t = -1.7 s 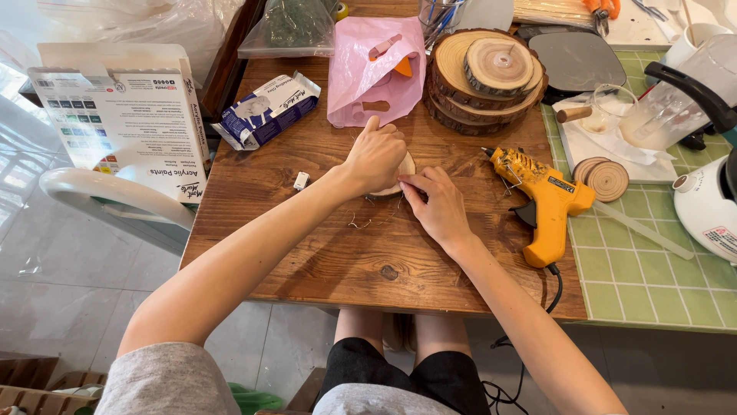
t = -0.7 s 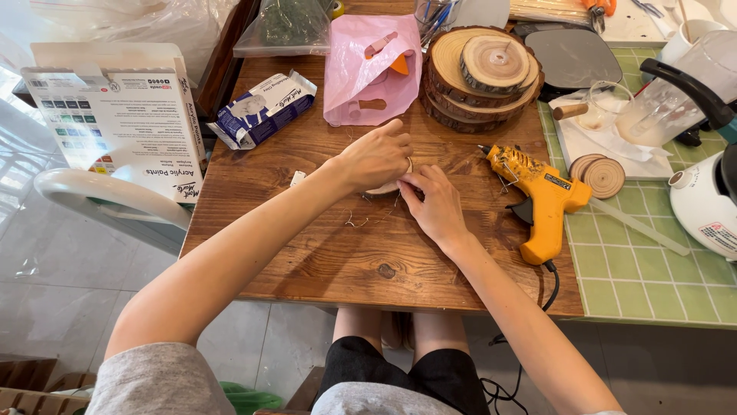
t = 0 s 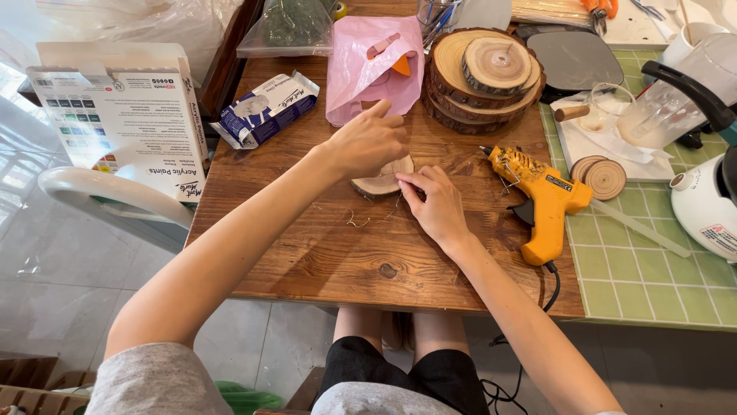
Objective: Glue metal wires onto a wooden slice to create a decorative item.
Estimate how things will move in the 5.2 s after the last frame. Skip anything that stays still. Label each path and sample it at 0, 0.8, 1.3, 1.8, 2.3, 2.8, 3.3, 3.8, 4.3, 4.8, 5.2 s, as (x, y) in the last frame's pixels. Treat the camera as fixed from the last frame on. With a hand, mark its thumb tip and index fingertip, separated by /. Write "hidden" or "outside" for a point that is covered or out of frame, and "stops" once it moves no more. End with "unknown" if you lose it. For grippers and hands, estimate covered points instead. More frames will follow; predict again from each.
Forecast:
thin metal light wire with white battery box: (368, 198) (366, 198) (366, 200) (365, 198) (377, 171) (380, 168) (385, 166) (388, 166) (385, 169) (370, 172) (370, 172)
left hand: (386, 156)/(388, 158) (392, 157)/(383, 160) (388, 158)/(388, 159) (392, 148)/(398, 145) (376, 188)/(383, 175) (381, 185)/(384, 175) (390, 167)/(382, 162) (391, 169)/(388, 162) (394, 177)/(378, 170) (397, 214)/(384, 195) (373, 189)/(367, 192)

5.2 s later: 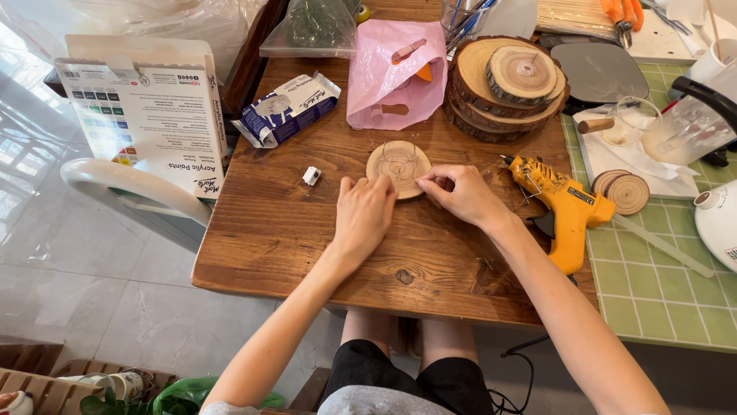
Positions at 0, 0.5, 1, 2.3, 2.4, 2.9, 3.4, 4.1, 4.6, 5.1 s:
right hand: (421, 185)/(421, 181) (421, 187)/(421, 184) (415, 185)/(422, 183) (455, 162)/(457, 166) (468, 154)/(468, 159) (444, 170)/(443, 163) (418, 177)/(424, 174) (432, 173)/(436, 167) (548, 231)/(578, 243) (561, 227)/(586, 205)

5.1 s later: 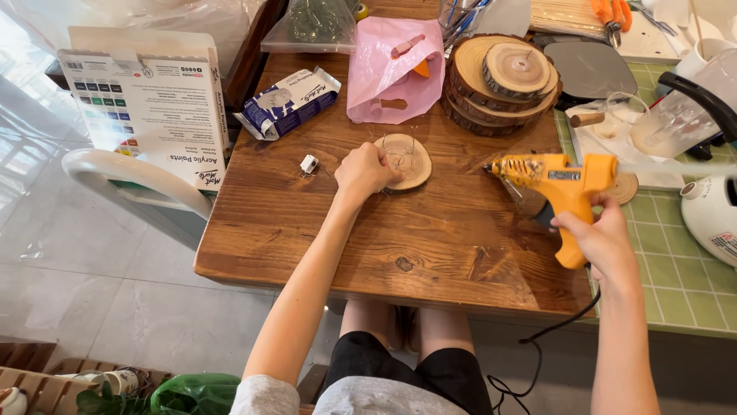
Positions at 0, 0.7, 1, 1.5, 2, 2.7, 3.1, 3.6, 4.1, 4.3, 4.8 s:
yellow hot glue gun: (561, 184) (503, 172) (497, 173) (495, 175) (495, 176) (532, 167) (515, 183) (496, 183) stops
right hand: (554, 218)/(578, 197) (493, 209)/(490, 190) (487, 208)/(492, 184) (489, 205)/(490, 189) (489, 206)/(492, 191) (528, 186)/(506, 173) (507, 212)/(493, 200) (489, 205)/(481, 197) stops

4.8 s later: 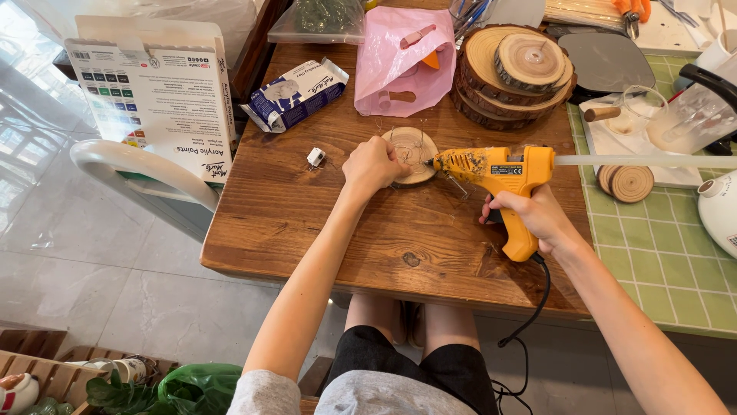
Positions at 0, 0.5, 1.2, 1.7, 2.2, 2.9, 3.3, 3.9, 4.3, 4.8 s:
yellow hot glue gun: (502, 178) (551, 172) (561, 191) stops
right hand: (496, 200)/(489, 192) (543, 187)/(526, 186) (547, 182)/(557, 179) (430, 155)/(418, 146) (440, 162)/(428, 158) stops

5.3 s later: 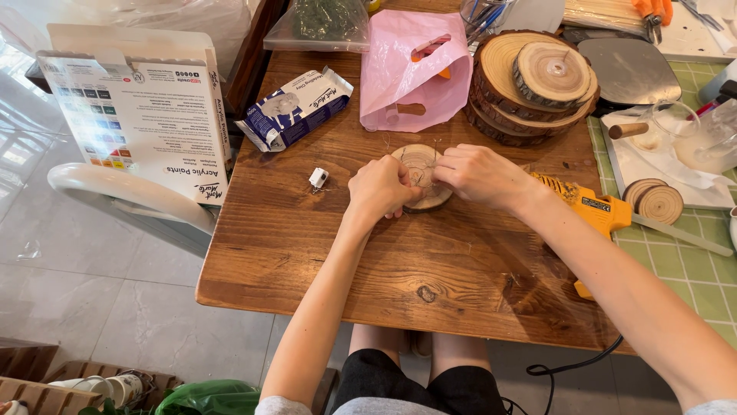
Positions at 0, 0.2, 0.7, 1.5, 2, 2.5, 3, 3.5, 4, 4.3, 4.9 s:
thin metal light wire with white battery box: (415, 181) (415, 181) (414, 182) (413, 181) (413, 181) (406, 187) (400, 188) (390, 186) (390, 185) (403, 184) (406, 185)
left hand: (419, 191)/(402, 200) (419, 192)/(401, 200) (418, 191)/(401, 201) (415, 191)/(400, 202) (418, 189)/(400, 199) (391, 190)/(403, 189) (385, 195)/(395, 191) (377, 194)/(379, 188) (374, 199)/(374, 187) (401, 199)/(406, 189) (395, 202)/(409, 192)
right hand: (450, 179)/(440, 176) (450, 179)/(439, 176) (451, 184)/(439, 178) (449, 211)/(443, 199) (436, 212)/(435, 198) (434, 209)/(437, 200) (433, 210)/(436, 197) (435, 212)/(437, 198) (436, 214)/(437, 199) stops

